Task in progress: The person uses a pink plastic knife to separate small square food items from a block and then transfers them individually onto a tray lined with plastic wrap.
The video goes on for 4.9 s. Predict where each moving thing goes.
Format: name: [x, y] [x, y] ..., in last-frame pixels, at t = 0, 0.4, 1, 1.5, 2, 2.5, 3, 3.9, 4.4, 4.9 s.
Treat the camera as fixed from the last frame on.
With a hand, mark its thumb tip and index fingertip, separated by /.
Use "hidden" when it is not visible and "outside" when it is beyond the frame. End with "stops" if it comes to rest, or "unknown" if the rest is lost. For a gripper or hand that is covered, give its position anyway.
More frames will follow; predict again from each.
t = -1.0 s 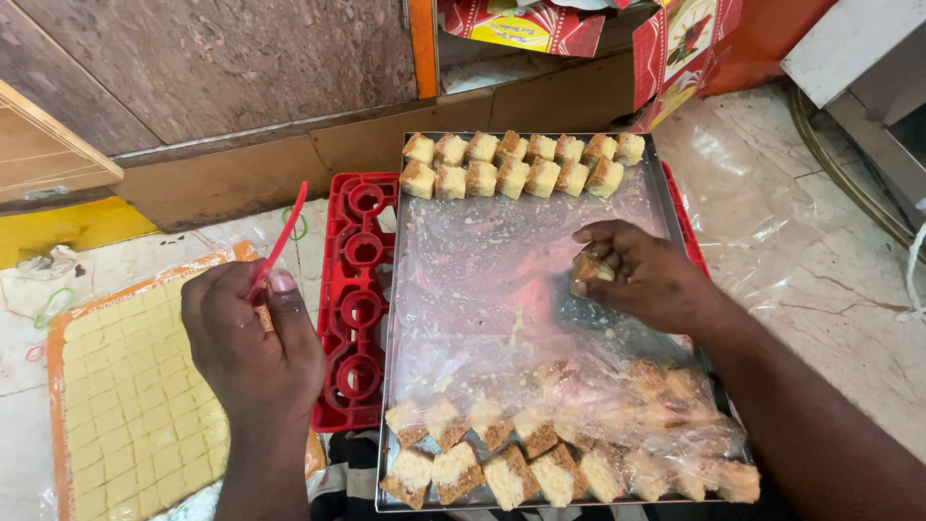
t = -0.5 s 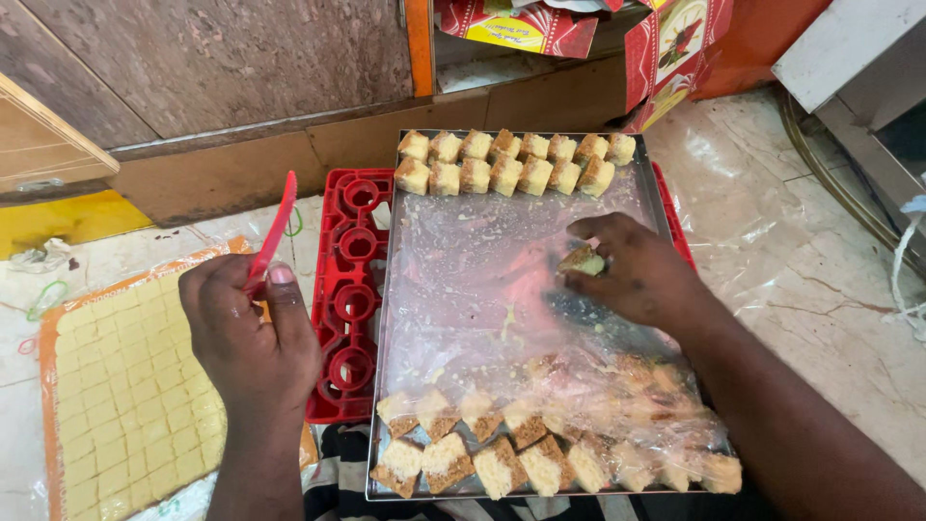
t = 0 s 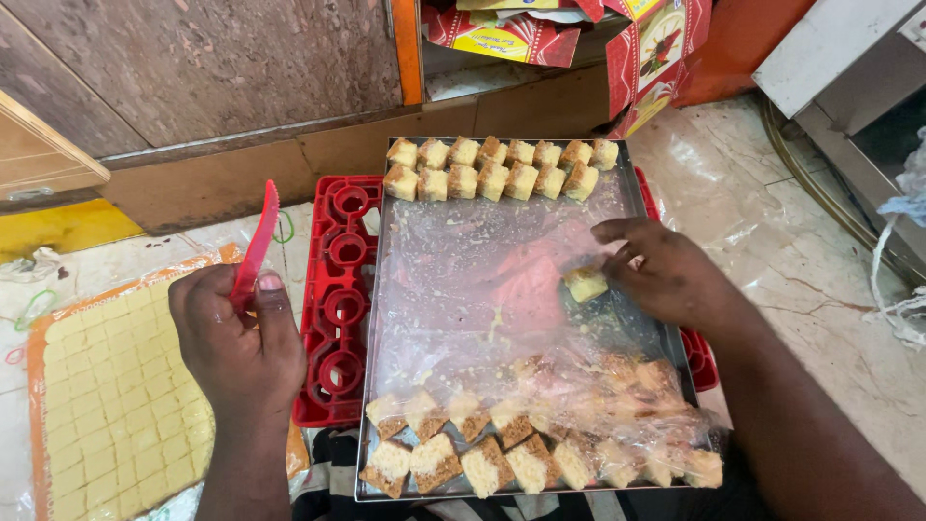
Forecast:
pink plastic knife: [259, 243] [254, 241] [267, 245] [305, 251] [294, 246] [308, 254] [358, 279] [253, 274] [255, 277] outside
yellow and brown square sweet: [584, 285] [601, 264] [638, 190] [610, 167] [608, 172] [591, 173] [591, 173] [591, 173] [591, 173] hidden
left hand: [271, 280]/[246, 280] [267, 280]/[232, 278] [278, 276]/[240, 267] [295, 280]/[264, 266] [289, 280]/[255, 265] [315, 286]/[288, 282] [364, 304]/[337, 303] [274, 308]/[275, 314] [260, 315]/[256, 317] outside
right hand: [599, 272]/[598, 240] [617, 255]/[611, 216] [634, 212]/[644, 165] [610, 189]/[620, 144] [604, 183]/[626, 140] [642, 215]/[665, 193] [632, 231]/[636, 214] [626, 235]/[632, 228] unknown

